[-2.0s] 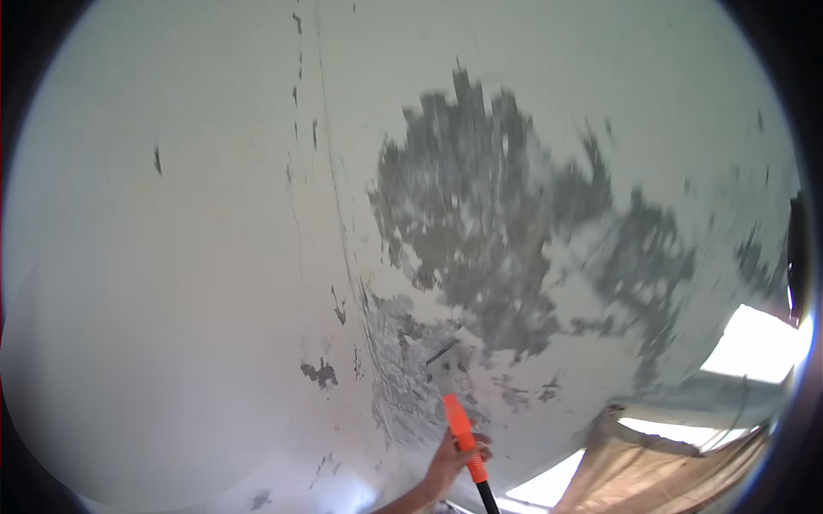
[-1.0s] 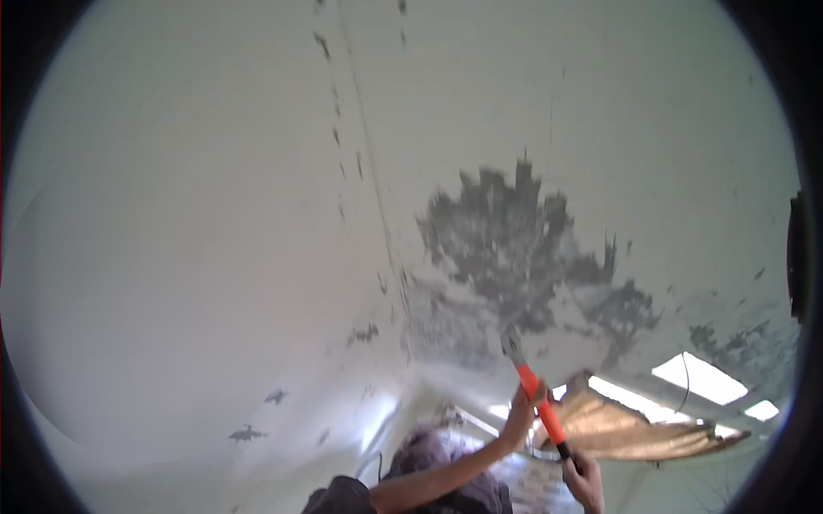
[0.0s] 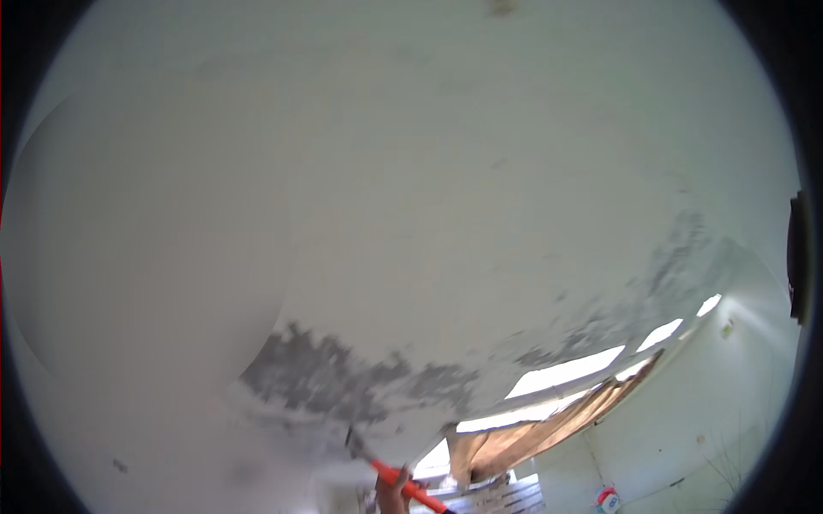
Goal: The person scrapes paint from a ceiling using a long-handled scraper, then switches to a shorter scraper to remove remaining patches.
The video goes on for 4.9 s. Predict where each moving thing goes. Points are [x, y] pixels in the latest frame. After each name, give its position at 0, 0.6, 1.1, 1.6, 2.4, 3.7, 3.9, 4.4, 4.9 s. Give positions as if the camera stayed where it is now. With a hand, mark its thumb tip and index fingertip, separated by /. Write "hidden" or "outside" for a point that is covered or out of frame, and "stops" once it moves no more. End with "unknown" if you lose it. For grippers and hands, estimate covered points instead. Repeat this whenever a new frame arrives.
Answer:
long orange and black scraper: [419, 495] [430, 484] [454, 457] [454, 461] [422, 470] [404, 470] [408, 472] [398, 474] [389, 482]
left hand: [407, 473]/[403, 469] [399, 445]/[398, 451] [416, 424]/[413, 430] [411, 428]/[414, 436] [379, 436]/[380, 439] [357, 430]/[359, 435] [358, 430]/[358, 436] [356, 432]/[356, 439] [353, 436]/[351, 443]
right hand: outside [453, 488]/[448, 503] [481, 458]/[479, 472] [477, 465]/[478, 477] [442, 477]/[439, 486] [427, 479]/[425, 488] [431, 483]/[427, 491] [419, 486]/[414, 495] [405, 496]/[402, 504]

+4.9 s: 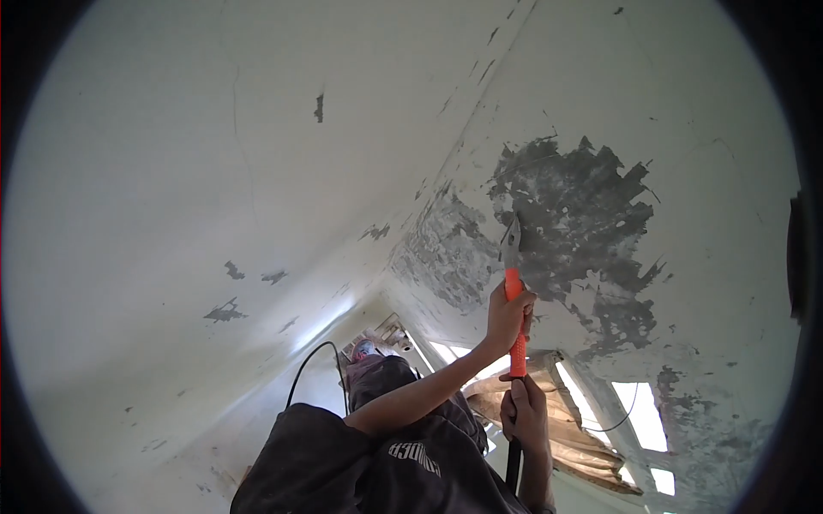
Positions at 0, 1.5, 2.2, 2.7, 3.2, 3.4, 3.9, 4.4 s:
long orange and black scraper: [518, 357] [519, 354] [521, 365] [517, 363] [512, 364] [511, 357] [528, 372] [521, 364]
left hand: [534, 295]/[525, 298] [533, 291]/[523, 300] [542, 306]/[532, 308] [539, 310]/[529, 309] [537, 307]/[527, 310] [531, 304]/[521, 309] [549, 315]/[539, 319] [539, 308]/[530, 310]
right hand: [518, 381]/[502, 385] [522, 378]/[505, 381] [537, 373]/[509, 367] [524, 371]/[503, 370] [519, 375]/[498, 371] [515, 371]/[499, 370] [533, 385]/[512, 381] [524, 377]/[505, 375]

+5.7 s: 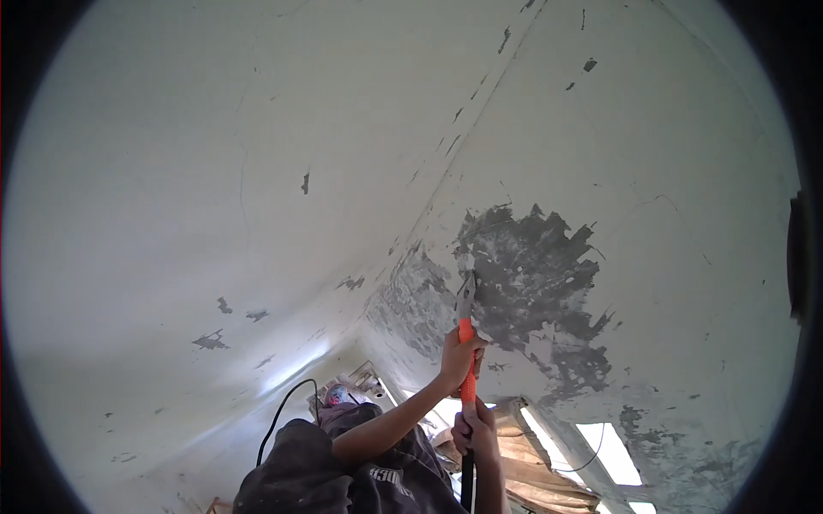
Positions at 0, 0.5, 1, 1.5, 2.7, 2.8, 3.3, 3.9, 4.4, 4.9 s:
right hand: [471, 400]/[456, 399] [478, 410]/[463, 407] [457, 400]/[445, 396] [467, 401]/[452, 398] [462, 399]/[447, 399] [462, 407]/[448, 407] [478, 412]/[463, 408] [487, 410]/[472, 406] [480, 389]/[466, 390] [483, 392]/[467, 391]

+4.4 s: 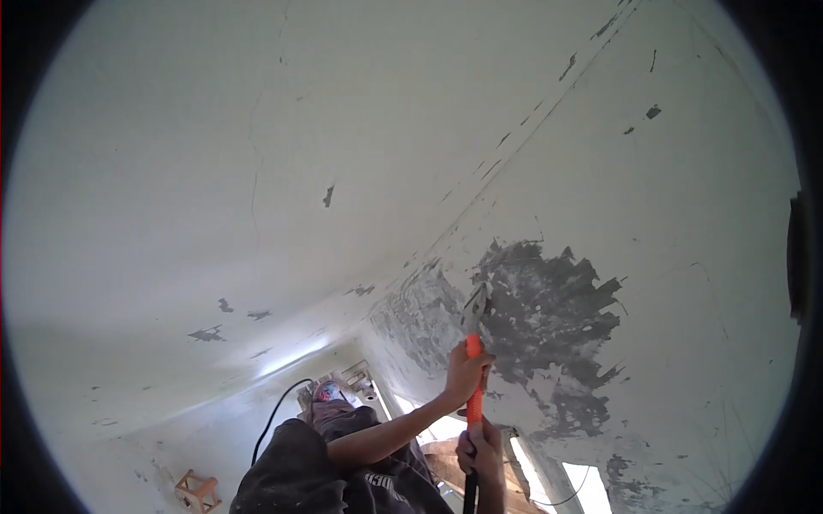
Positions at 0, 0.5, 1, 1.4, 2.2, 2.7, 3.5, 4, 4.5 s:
long orange and black scraper: [475, 406] [475, 409] [468, 416] [471, 423] [466, 412] [487, 420] [478, 420] [469, 415] [459, 411]
left hand: [495, 360]/[486, 363] [492, 361]/[485, 364] [487, 370]/[479, 372] [489, 369]/[483, 372] [495, 359]/[484, 360] [516, 363]/[506, 367] [509, 357]/[496, 359] [497, 358]/[486, 360] [488, 357]/[480, 359]
right hand: [476, 421]/[463, 419] [479, 424]/[463, 420] [466, 431]/[455, 425] [467, 432]/[455, 424] [469, 424]/[454, 415] [494, 438]/[471, 428] [482, 437]/[463, 424] [470, 431]/[454, 422] [463, 421]/[446, 412]

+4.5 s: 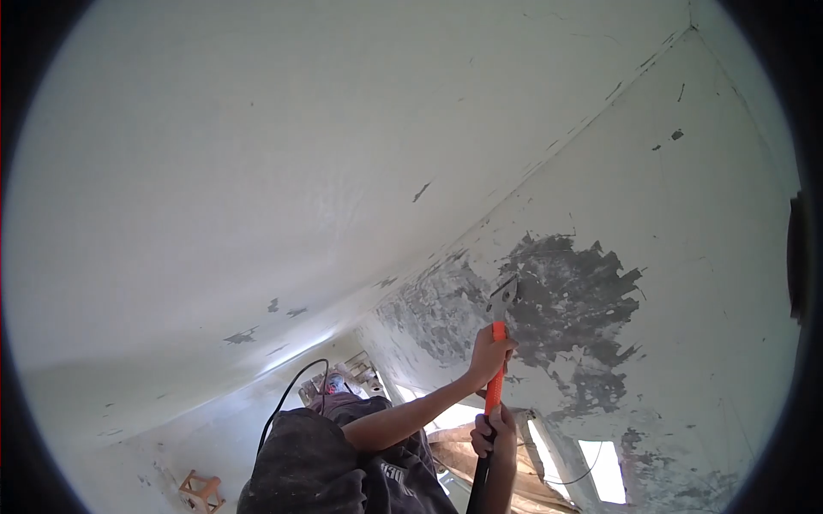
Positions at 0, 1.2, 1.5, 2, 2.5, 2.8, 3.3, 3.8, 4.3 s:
long orange and black scraper: [494, 394] [494, 392] [502, 402] [498, 388] [498, 381] [497, 380] [501, 381] [502, 383] [498, 377]
left hand: [517, 342]/[510, 344] [510, 341]/[503, 345] [517, 351]/[511, 354] [515, 340]/[507, 341] [514, 329]/[507, 332] [516, 335]/[509, 338] [519, 328]/[510, 331] [522, 334]/[513, 334] [516, 323]/[509, 326]
right hand: [500, 404]/[481, 396] [500, 403]/[482, 397] [507, 411]/[488, 404] [502, 397]/[484, 394] [501, 395]/[490, 393] [500, 395]/[486, 395] [505, 395]/[491, 389] [505, 399]/[491, 388] [503, 386]/[488, 377]

